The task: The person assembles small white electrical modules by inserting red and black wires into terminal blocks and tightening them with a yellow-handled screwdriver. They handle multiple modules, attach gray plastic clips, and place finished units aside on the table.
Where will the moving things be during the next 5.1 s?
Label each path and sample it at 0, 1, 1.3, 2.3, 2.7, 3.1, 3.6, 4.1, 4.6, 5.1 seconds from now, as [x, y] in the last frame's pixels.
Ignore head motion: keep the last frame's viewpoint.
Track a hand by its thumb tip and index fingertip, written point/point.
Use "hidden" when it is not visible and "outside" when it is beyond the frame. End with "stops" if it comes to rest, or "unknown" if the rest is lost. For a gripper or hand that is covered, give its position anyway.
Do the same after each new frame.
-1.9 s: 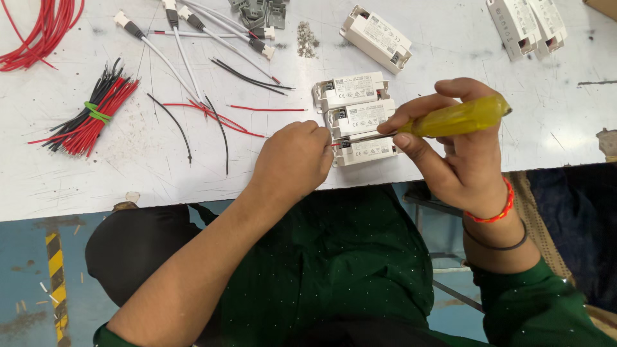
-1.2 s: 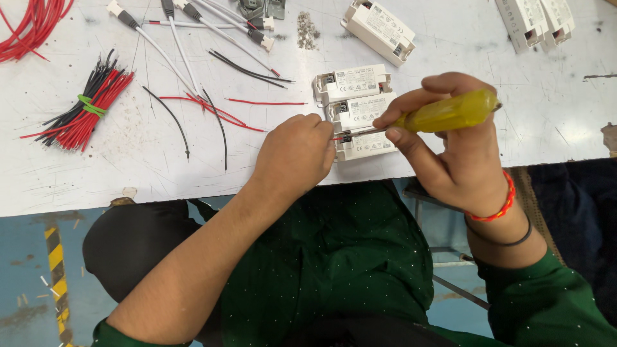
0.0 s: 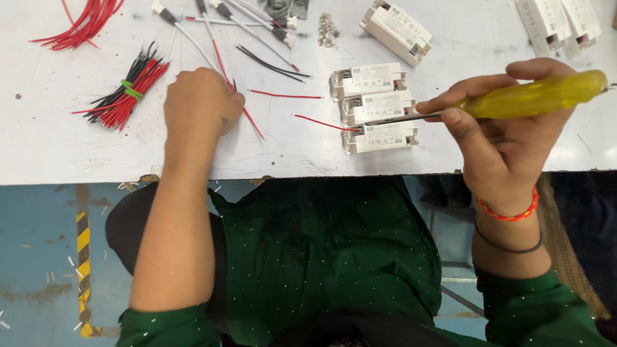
yellow-handled screwdriver: [492, 104] [446, 124] [448, 127] [444, 129] [442, 135] [445, 134] [446, 144] [455, 154] [453, 140] [463, 100]
short red wire: [324, 123] [324, 123] [324, 123] [324, 123] [324, 123] [324, 123] [324, 123] [324, 123] [308, 111] [358, 126]
short black wire: hidden [294, 139] [295, 139] [298, 139] [302, 137] [301, 135] [298, 136] [299, 136] [329, 134] [357, 132]
left hand: [236, 97]/[227, 97] [351, 147]/[350, 141] [346, 150]/[349, 144] [348, 151]/[349, 147] [352, 151]/[360, 143] [347, 151]/[361, 143] [349, 150]/[361, 140] [348, 151]/[356, 136] [348, 150]/[350, 144] [350, 138]/[345, 133]
right hand: [453, 111]/[510, 74] [417, 130]/[449, 91] [420, 133]/[454, 96] [411, 132]/[438, 102] [410, 134]/[438, 110] [414, 137]/[436, 114] [412, 137]/[446, 108] [420, 139]/[460, 105] [426, 129]/[461, 87] [457, 102]/[437, 82]

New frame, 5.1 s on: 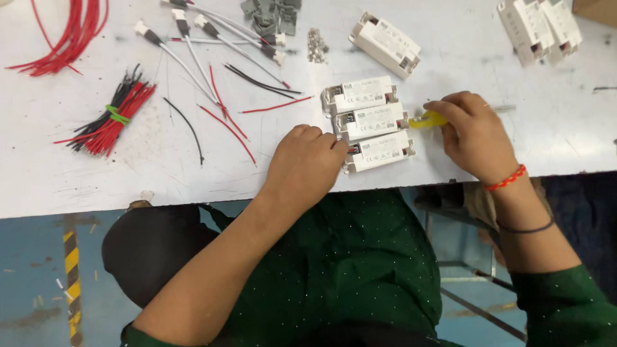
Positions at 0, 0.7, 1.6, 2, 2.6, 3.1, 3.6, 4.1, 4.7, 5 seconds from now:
yellow-handled screwdriver: [453, 116] [472, 90] stops
white electrical module: [379, 151] [380, 155] [376, 162] [378, 163] [385, 164] [388, 152] [396, 152] [407, 177] [405, 179] [394, 161]
short red wire: [351, 149] [355, 152] [349, 151] [352, 153] [349, 152] [345, 153] [389, 136] [454, 112] [459, 66] [448, 52]
short black wire: [351, 154] hidden hidden hidden hidden [351, 160] [396, 137] [463, 103] [463, 67] [451, 54]
gray plastic clip: hidden [299, 16] [361, 147] [370, 144] [373, 158] [377, 150] [383, 148] [418, 155] hidden hidden
left hand: [343, 160]/[338, 155] [339, 159]/[337, 156] [341, 157]/[340, 154] [343, 156]/[341, 154] [360, 162]/[351, 140] [363, 161]/[361, 130] [360, 151]/[358, 121] [386, 177]/[373, 142] [368, 169]/[353, 140] [353, 161]/[336, 129]
right hand: [448, 120]/[427, 102] [300, 10]/[303, 5] [379, 167]/[366, 149] [376, 156]/[371, 137] [379, 181]/[372, 154] [375, 167]/[384, 128] [379, 161]/[388, 133] [475, 105]/[410, 147] [465, 72]/[429, 144] [464, 43]/[413, 110]

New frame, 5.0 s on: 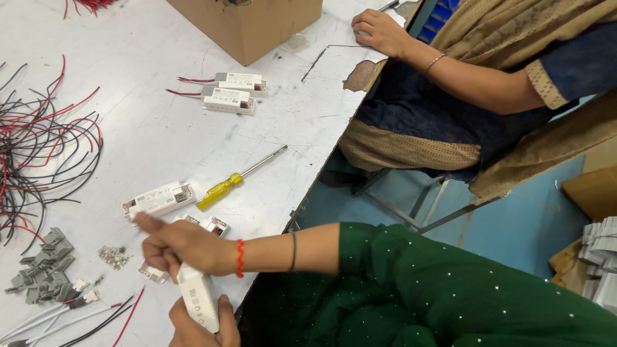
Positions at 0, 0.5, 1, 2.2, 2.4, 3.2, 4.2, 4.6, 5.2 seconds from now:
yellow-handled screwdriver: [242, 176] [242, 176] [242, 176] [242, 176] [242, 176] [242, 176] [233, 167] [219, 199] [199, 228]
white electrical module: [198, 297] [170, 300] [104, 297] [161, 309] [121, 304] [205, 164] stops
white electrical module: [166, 251] [166, 251] [166, 251] [166, 251] [166, 251] [166, 251] [166, 251] [166, 251] [178, 293]
short red wire: [132, 234] [115, 234] hidden [97, 232] [58, 252] [150, 146] hidden hidden hidden
short black wire: [126, 240] [111, 240] hidden [94, 237] [56, 258] [149, 147] hidden hidden hidden
short red wire: [129, 317] [129, 317] [129, 317] [129, 317] [129, 317] [129, 317] [148, 322] [133, 308] [155, 321]
gray plastic clip: hidden hidden [92, 268] [167, 275] [133, 264] [202, 136] [202, 136] [202, 136] hidden
left hand: [221, 301]/[186, 299] [201, 298]/[157, 299] [141, 293]/[114, 287] [190, 306]/[152, 311] [168, 311]/[112, 306] outside outside/[127, 343] [125, 332]/[121, 316] [149, 333]/[149, 331]
right hand: [138, 220]/[171, 263] [103, 209]/[144, 256] [100, 176]/[151, 179] [115, 218]/[136, 256] [80, 306]/[88, 279] [188, 220]/[169, 190] [225, 192]/[220, 182] [182, 232]/[203, 156] [174, 251]/[134, 229]

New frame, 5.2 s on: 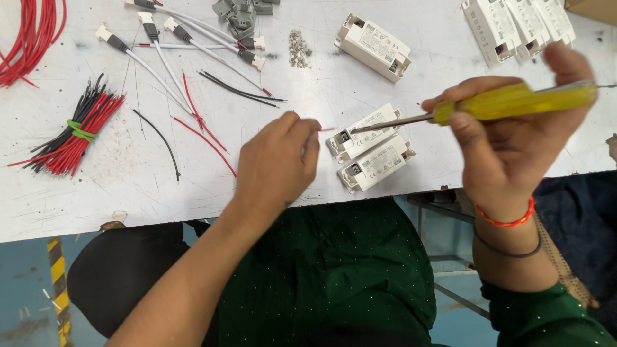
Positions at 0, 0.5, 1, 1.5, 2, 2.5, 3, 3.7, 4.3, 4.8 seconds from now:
yellow-handled screwdriver: [468, 109] [441, 120] [429, 124] [422, 126] [417, 126] [461, 95] [461, 115] [444, 164] [434, 166] [425, 153]
white electrical module: [364, 132] [363, 133] [363, 134] [363, 135] [362, 137] [352, 133] stops
short red wire: [323, 130] [329, 144] [329, 144] [333, 143] [317, 139] [295, 133] stops
short red wire: [199, 116] [199, 116] [199, 116] [199, 116] [199, 116] [199, 116] [198, 78] [339, 165] [342, 164] [327, 168]
left hand: [315, 135]/[314, 133] [326, 150]/[319, 150] [325, 152]/[317, 154] [328, 152]/[322, 153] [327, 155]/[325, 154] [276, 102]/[280, 93] [193, 87]/[178, 92] [333, 169]/[329, 166] [335, 171]/[327, 172] [335, 168]/[335, 164]
right hand: [457, 113]/[539, 69] [423, 123]/[469, 89] [408, 129]/[446, 95] [399, 131]/[436, 107] [395, 130]/[425, 106] [470, 98]/[469, 81] [472, 119]/[516, 87] [429, 165]/[468, 144] [418, 169]/[450, 145] [408, 157]/[432, 133]

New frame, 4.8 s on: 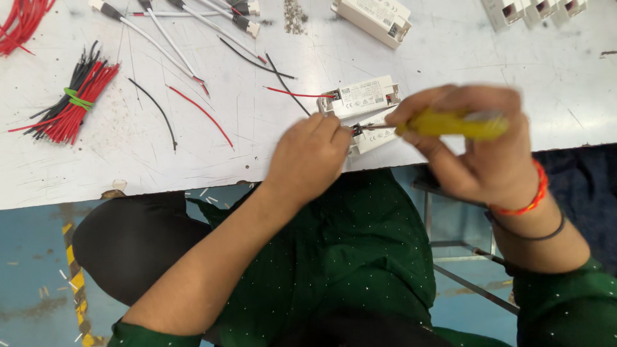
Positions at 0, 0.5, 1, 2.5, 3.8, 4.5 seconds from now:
yellow-handled screwdriver: [432, 123] [461, 68] [487, 17] [406, 29] [365, 20] [443, 31]
white electrical module: [372, 16] [372, 16] [362, 35] [338, 83] [335, 84] [336, 69]
short red wire: [329, 139] [306, 142] stops
short red wire: [205, 114] [224, 129] [211, 56] [295, 71] hidden [270, 69]
left hand: [340, 144]/[340, 139] [224, 141]/[232, 118] [216, 66]/[209, 65] [292, 84]/[285, 83] [290, 97]/[292, 88] [250, 107]/[254, 88]
right hand: [414, 128]/[440, 100] outside [482, 7]/outside [390, 40]/outside [340, 39]/outside [439, 35]/outside

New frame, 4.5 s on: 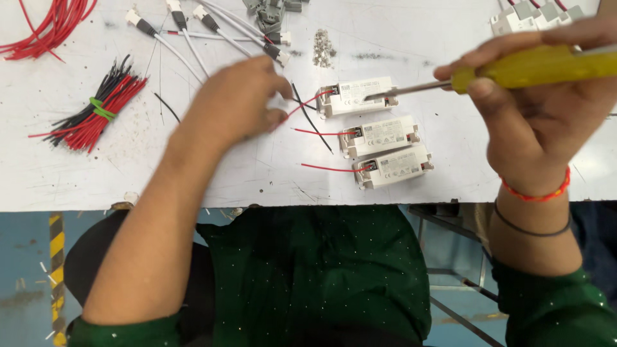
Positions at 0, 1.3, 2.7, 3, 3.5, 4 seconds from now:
yellow-handled screwdriver: [492, 75] [506, 167] [484, 180] [477, 180] [536, 174] [506, 100]
white electrical module: [392, 167] [424, 163] [417, 162] [416, 162] [407, 166] [407, 166]
short black wire: [309, 120] hidden [389, 165] [387, 166] [357, 180] [357, 180]
left hand: [279, 118]/[285, 100] [280, 87]/[278, 81] [364, 173]/[368, 161] [373, 173]/[370, 161] [315, 110]/[303, 118] [293, 103]/[292, 100]
right hand: [484, 77]/[548, 48] [486, 167]/[546, 145] [459, 180]/[506, 161] [461, 180]/[499, 160] [511, 163]/[566, 140] [484, 107]/[546, 92]

